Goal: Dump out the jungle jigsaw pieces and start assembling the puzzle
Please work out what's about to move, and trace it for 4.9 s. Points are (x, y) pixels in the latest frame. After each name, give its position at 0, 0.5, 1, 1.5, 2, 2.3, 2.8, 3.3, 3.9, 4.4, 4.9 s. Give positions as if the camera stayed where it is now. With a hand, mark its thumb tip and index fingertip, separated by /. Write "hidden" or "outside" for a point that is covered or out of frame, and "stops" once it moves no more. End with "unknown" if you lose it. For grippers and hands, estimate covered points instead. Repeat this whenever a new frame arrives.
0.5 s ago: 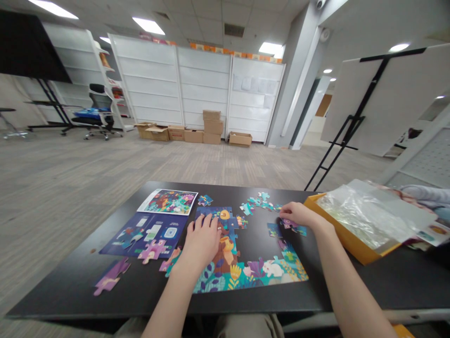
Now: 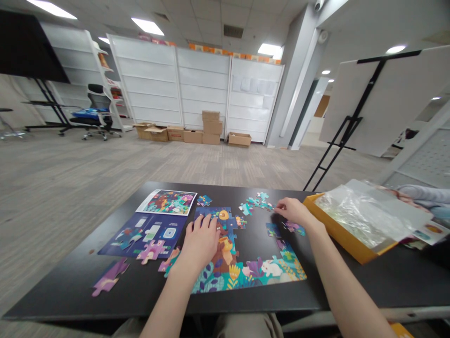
dark teal leafy jigsaw piece: (266, 206) (266, 209) (271, 214) hidden hidden hidden hidden hidden hidden hidden hidden
turquoise patterned jigsaw piece: (254, 202) (254, 202) (254, 202) (254, 202) (258, 205) (261, 206) (241, 231) (242, 233) (252, 234) (251, 236) (250, 228)
left hand: (216, 229)/(216, 220) (216, 229)/(216, 220) (216, 230)/(216, 221) (216, 230)/(216, 220) (216, 231)/(216, 220) (216, 231)/(216, 220) (217, 231)/(216, 220) (217, 230)/(217, 220) (217, 231)/(217, 220) (218, 231)/(220, 223) (171, 231)/(177, 227)
right hand: (274, 209)/(276, 212) (267, 214)/(266, 209) (274, 221)/(272, 213) (261, 208)/(256, 202) (262, 211)/(266, 212) (264, 211)/(267, 209) (251, 236)/(250, 232) (250, 240)/(247, 232) (252, 232)/(256, 229) (252, 233)/(257, 231) (254, 225)/(258, 225)

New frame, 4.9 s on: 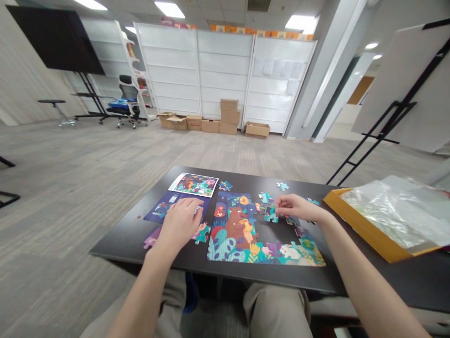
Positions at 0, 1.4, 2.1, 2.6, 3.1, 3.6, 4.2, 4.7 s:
turquoise patterned jigsaw piece: (271, 213) (296, 199) stops
dark blue jigsaw piece: (160, 209) (164, 213) (210, 211) (265, 220) (266, 235) (266, 230) (262, 219) (259, 219)
left hand: (199, 208)/(203, 205) (168, 214)/(166, 202) (221, 208)/(213, 206) (262, 222)/(258, 222) (253, 232)/(257, 233) (249, 229)/(256, 230) (241, 224)/(244, 223) (251, 225)/(253, 219)
right hand: (274, 211)/(277, 212) (300, 192)/(297, 189) (276, 193)/(275, 197) (268, 215)/(264, 212) (266, 226)/(267, 227) (266, 224)/(267, 224) (266, 217)/(262, 213) (265, 221)/(264, 216)

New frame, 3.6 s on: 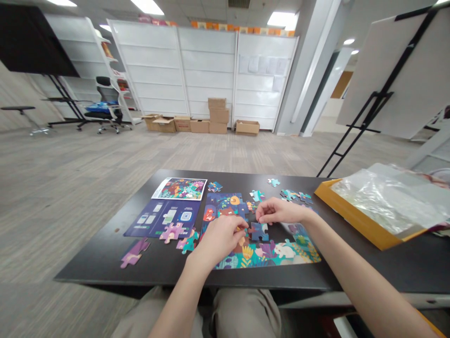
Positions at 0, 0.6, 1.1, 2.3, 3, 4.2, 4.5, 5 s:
turquoise patterned jigsaw piece: (288, 194) (288, 194) (288, 194) (288, 194) (288, 194) (265, 217) stops
dark blue jigsaw piece: (259, 231) (254, 219) (251, 219) (255, 217) (255, 217) hidden hidden hidden
left hand: (241, 231)/(249, 231) (233, 226)/(236, 224) (243, 226)/(245, 219) (250, 225)/(253, 217) stops
right hand: (258, 224)/(260, 224) (258, 217)/(254, 212) (258, 221)/(257, 216) (305, 178)/(304, 181) (312, 188)/(306, 189) (262, 215)/(271, 211) (262, 216)/(275, 216) (264, 222)/(270, 218)

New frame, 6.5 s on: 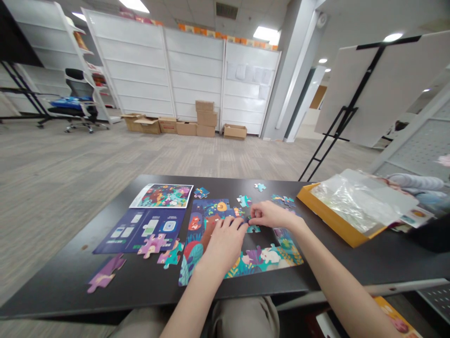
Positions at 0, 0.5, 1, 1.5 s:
right hand: (249, 223)/(254, 222) (276, 186)/(276, 189) (280, 195)/(280, 197) (294, 193)/(289, 190)

